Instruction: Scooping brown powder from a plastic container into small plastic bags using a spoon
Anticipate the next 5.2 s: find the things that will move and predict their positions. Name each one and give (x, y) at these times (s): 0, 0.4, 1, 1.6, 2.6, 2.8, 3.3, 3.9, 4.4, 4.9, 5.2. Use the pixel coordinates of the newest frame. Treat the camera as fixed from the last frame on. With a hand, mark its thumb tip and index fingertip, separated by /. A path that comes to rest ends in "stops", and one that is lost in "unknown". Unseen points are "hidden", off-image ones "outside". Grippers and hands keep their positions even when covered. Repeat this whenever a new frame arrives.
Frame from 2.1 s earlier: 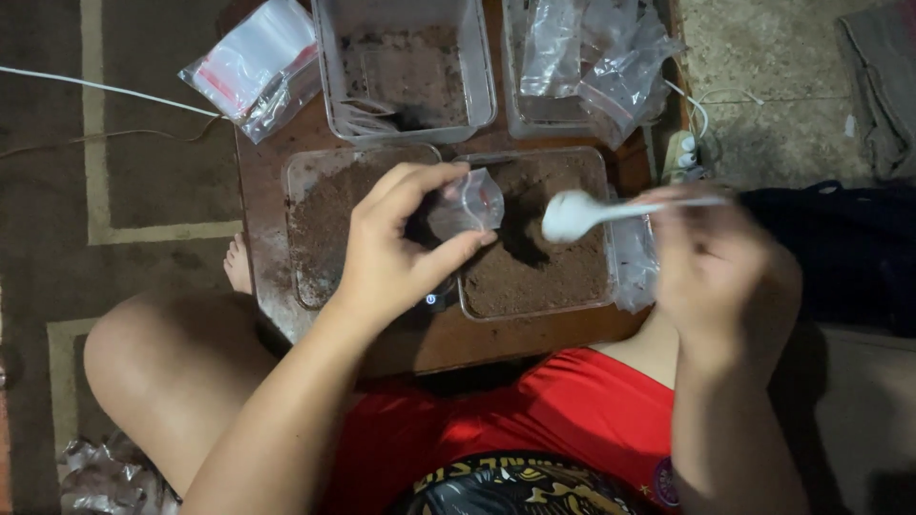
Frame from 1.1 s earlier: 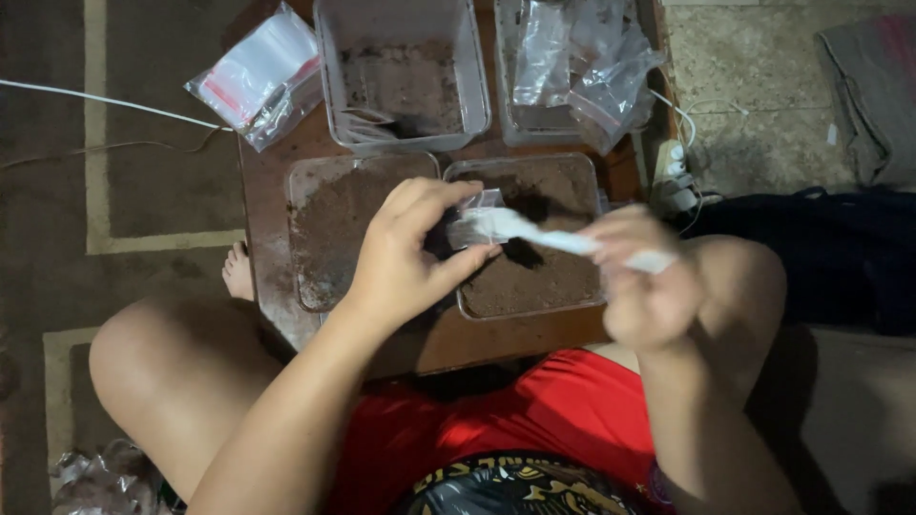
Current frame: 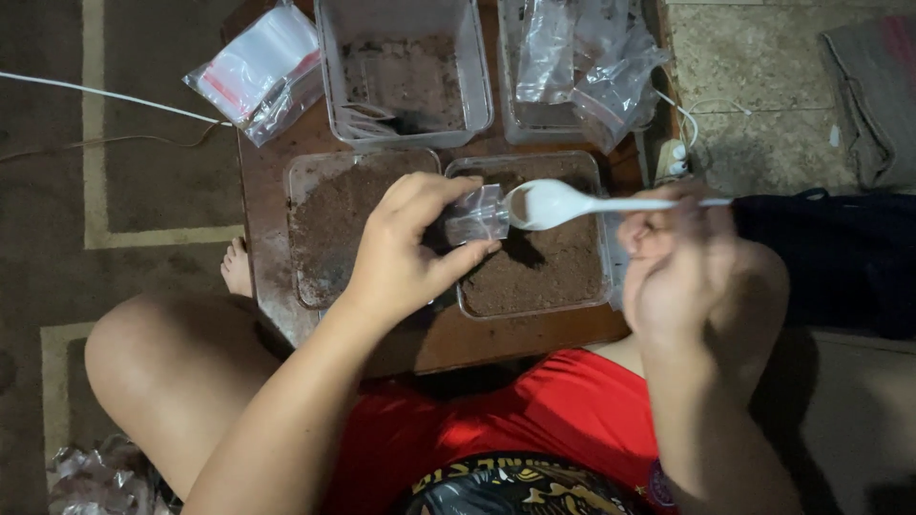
white plastic spoon: (618, 205) (647, 208) (638, 196) (641, 202) (560, 250) (647, 199) (632, 200) (643, 221) (630, 203) (575, 247) (586, 227)
left hand: (489, 248)/(473, 184) (480, 236)/(458, 173) (480, 233)/(457, 173) (485, 240)/(464, 178) (494, 249)/(482, 192) (489, 243)/(472, 186) stops
right hand: (676, 208)/(661, 202) (688, 225)/(676, 207) (700, 192)/(677, 187) (675, 217)/(657, 200) (604, 263)/(589, 244) (684, 217)/(670, 200) (689, 192)/(668, 190) (677, 240)/(661, 220) (682, 192)/(663, 192) (616, 264)/(606, 245) (613, 221)/(599, 211)

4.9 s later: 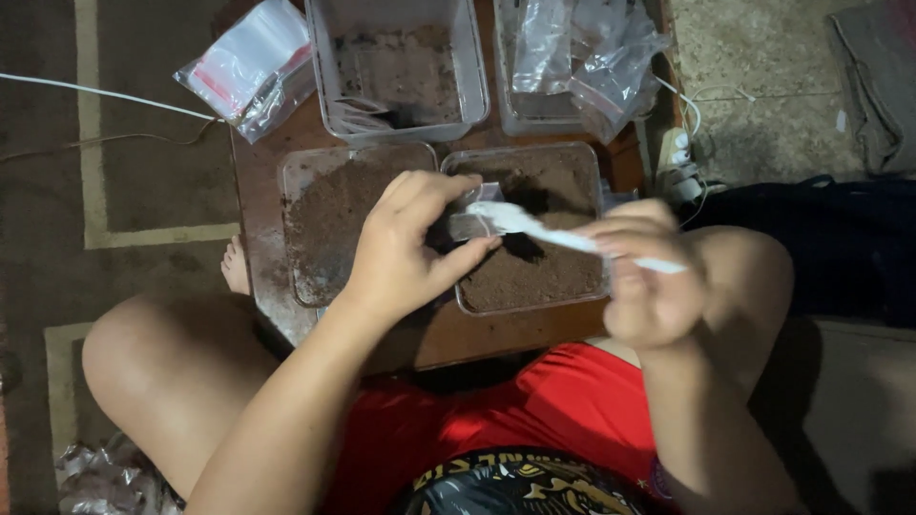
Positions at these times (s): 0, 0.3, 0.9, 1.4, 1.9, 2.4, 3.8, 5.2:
white plastic spoon: (575, 242) (587, 220) (633, 199) (590, 215) (628, 198) (588, 216) (600, 205) (625, 194)
right hand: (617, 259)/(607, 240) (615, 214)/(601, 204) (693, 201)/(672, 204) (619, 209)/(597, 215) (686, 193)/(664, 193) (621, 213)/(602, 204) (640, 189)/(613, 196) (680, 182)/(661, 179)

